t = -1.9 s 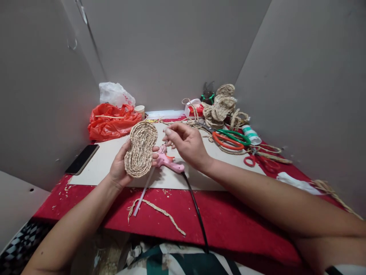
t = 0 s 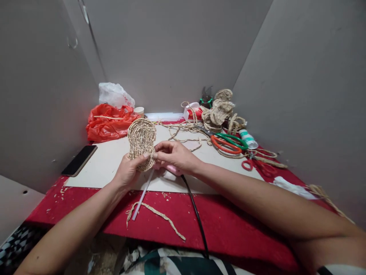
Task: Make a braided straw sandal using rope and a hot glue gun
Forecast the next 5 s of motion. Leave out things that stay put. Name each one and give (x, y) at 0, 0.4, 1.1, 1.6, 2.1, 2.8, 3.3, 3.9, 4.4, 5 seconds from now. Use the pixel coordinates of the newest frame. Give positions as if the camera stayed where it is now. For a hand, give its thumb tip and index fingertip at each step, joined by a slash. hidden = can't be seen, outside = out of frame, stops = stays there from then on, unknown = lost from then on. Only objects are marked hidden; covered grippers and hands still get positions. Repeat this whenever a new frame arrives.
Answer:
flat braided straw sole: (142, 143) (139, 147) (154, 165) (167, 172) (175, 165) (162, 150) (139, 137) (118, 139) (122, 140) (118, 136)
left hand: (151, 154)/(152, 150) (149, 154)/(150, 150) (160, 168)/(165, 160) (174, 174)/(179, 172) (176, 170)/(182, 168) (145, 136)/(143, 140) (135, 143)/(140, 151) (122, 147)/(131, 149) (125, 148)/(130, 151) (122, 146)/(127, 146)
right hand: (152, 156)/(155, 153) (151, 156)/(154, 155) (148, 156)/(143, 160) (170, 138)/(147, 139) (171, 135)/(156, 133) (152, 146)/(149, 143) (134, 131)/(136, 129) (124, 144)/(128, 150) (152, 130)/(155, 137) (156, 134)/(164, 140)

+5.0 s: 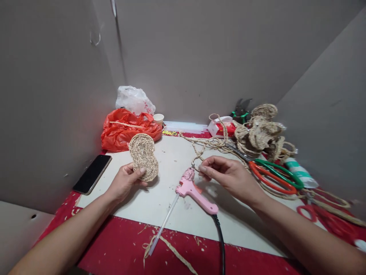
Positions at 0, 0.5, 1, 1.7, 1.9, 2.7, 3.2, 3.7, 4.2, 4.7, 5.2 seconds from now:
flat braided straw sole: (144, 157) (152, 165) (158, 178) (152, 178) stops
woven straw sandal with straps: (266, 132) (266, 132) (266, 132) (266, 132) (266, 132) (266, 132) (261, 128) (199, 162) (170, 174) (180, 157) (171, 171)
left hand: (146, 169)/(150, 168) (142, 170)/(144, 160) (140, 174)/(147, 161) (139, 171)/(134, 164) (162, 171)/(156, 154) (159, 170)/(157, 156) (157, 165)/(155, 155) (167, 167)/(168, 157) (166, 169)/(173, 160) (156, 160)/(159, 165) (155, 162)/(156, 158)
right hand: (199, 167)/(204, 172) (197, 168)/(195, 171) (199, 172)/(195, 169) (202, 174)/(197, 179) (196, 178)/(195, 185) (253, 127)/(245, 123) (277, 117)/(279, 115) (208, 152)/(201, 147) (179, 164)/(173, 156) (193, 156)/(186, 152) (186, 171)/(179, 167)

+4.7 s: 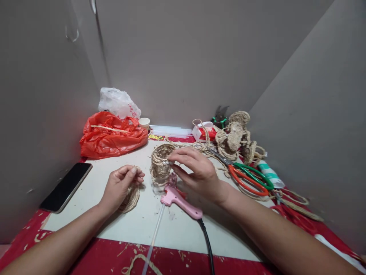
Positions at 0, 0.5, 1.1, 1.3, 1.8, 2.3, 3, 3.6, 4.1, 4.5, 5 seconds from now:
woven straw sandal with straps: (162, 165) (153, 180) (159, 164) (183, 139) (230, 124) (232, 119) stops
left hand: (138, 169)/(141, 173) (136, 172)/(137, 168) (128, 165)/(129, 172) (129, 162)/(128, 172) (137, 169)/(131, 167) (140, 173)/(132, 169) (155, 213)/(142, 174) (143, 187)/(146, 180) (145, 189)/(148, 187) (146, 193)/(150, 196) (133, 174)/(133, 183)
right hand: (175, 165)/(168, 161) (169, 180)/(161, 177) (177, 159)/(171, 157) (197, 136)/(195, 132) (241, 116)/(248, 115) (177, 147)/(176, 146) (147, 207)/(153, 208) (160, 171)/(151, 181) (163, 171)/(150, 179) (172, 183)/(156, 178) (242, 172)/(235, 178)

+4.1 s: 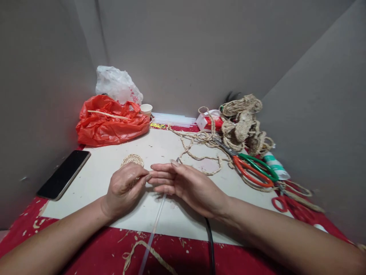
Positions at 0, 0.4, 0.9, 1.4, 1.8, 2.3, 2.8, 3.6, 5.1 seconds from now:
long braided straw rope: (203, 158) (203, 158) (203, 158) (199, 158) (360, 28) hidden hidden (281, 71) (199, 163)
left hand: (147, 179)/(151, 177) (148, 183)/(153, 187) (134, 163)/(134, 173) (131, 166)/(139, 173) (131, 169)/(141, 159) (138, 169)/(141, 153) (186, 179)/(175, 134) (75, 132)/(79, 132) unknown
right hand: (168, 161)/(153, 169) (179, 174)/(159, 168) (259, 162)/(249, 168) (200, 168)/(201, 173) (339, 57)/(349, 71) unknown

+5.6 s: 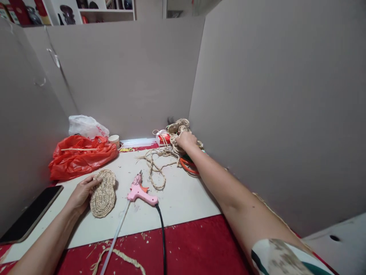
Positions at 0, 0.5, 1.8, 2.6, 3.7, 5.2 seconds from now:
woven straw sandal with straps: (178, 126) (185, 133) (118, 160) (120, 163) (166, 142) (156, 149)
long braided straw rope: (156, 170) (156, 170) (156, 170) (156, 170) (156, 170) (163, 158)
left hand: (104, 182)/(103, 179) (103, 182)/(103, 177) (100, 178)/(103, 175) (103, 178)/(105, 173) (105, 178)/(107, 172) (106, 180)/(108, 176)
right hand: (177, 136)/(181, 135) (189, 128)/(189, 130) (133, 169)/(132, 163) (135, 167)/(132, 165) (172, 142)/(172, 141) (158, 149)/(160, 150)

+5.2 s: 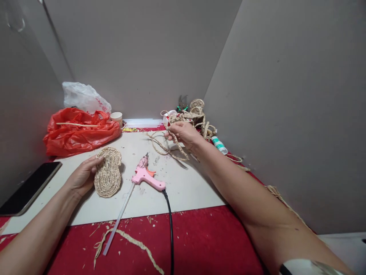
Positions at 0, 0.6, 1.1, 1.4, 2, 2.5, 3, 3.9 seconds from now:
flat braided straw sole: (108, 172) (106, 179) (108, 179) (113, 180) (111, 180) (103, 170) (103, 175) (102, 177)
long braided straw rope: (173, 140) hidden hidden (80, 128) (100, 126) (120, 141) (123, 184) (124, 182)
left hand: (107, 160)/(109, 156) (108, 165)/(110, 163) (107, 176)/(113, 155) (105, 180)/(115, 156) (112, 162)/(114, 160) (98, 157)/(98, 151) (91, 154)/(94, 152) (93, 153)/(100, 152)
right hand: (167, 130)/(170, 131) (178, 93)/(180, 97) (116, 133)/(123, 134) (120, 127)/(125, 129) (124, 125)/(129, 126) (133, 122)/(131, 120) (107, 166)/(114, 171) (105, 164)/(115, 170)

